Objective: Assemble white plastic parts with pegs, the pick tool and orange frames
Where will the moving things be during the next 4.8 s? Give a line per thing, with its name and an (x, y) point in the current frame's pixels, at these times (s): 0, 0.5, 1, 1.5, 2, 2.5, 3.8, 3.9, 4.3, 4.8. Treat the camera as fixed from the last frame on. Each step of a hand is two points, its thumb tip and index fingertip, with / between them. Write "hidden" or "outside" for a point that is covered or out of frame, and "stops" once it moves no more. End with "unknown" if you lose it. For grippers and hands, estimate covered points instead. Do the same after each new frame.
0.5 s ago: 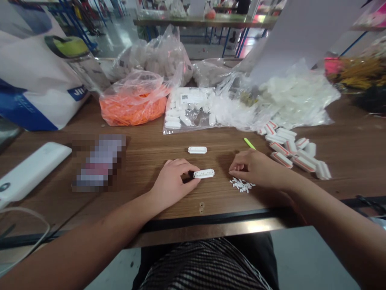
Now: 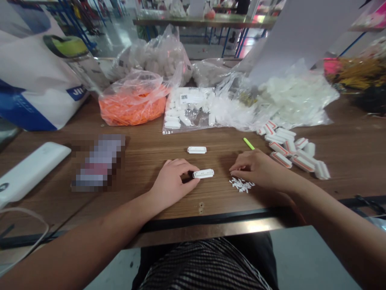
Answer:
small white peg: (230, 172) (212, 170) (207, 172) hidden hidden hidden hidden hidden hidden hidden
small white peg: hidden hidden hidden hidden (232, 180) (208, 171) hidden hidden hidden hidden
right hand: (233, 171)/(233, 176) (217, 169)/(219, 174) (211, 173)/(210, 177) (233, 172)/(231, 176) (234, 179)/(236, 183) (211, 170)/(212, 175) (238, 174)/(239, 179) (237, 173)/(237, 178) (237, 171)/(235, 175) (235, 173)/(238, 180)

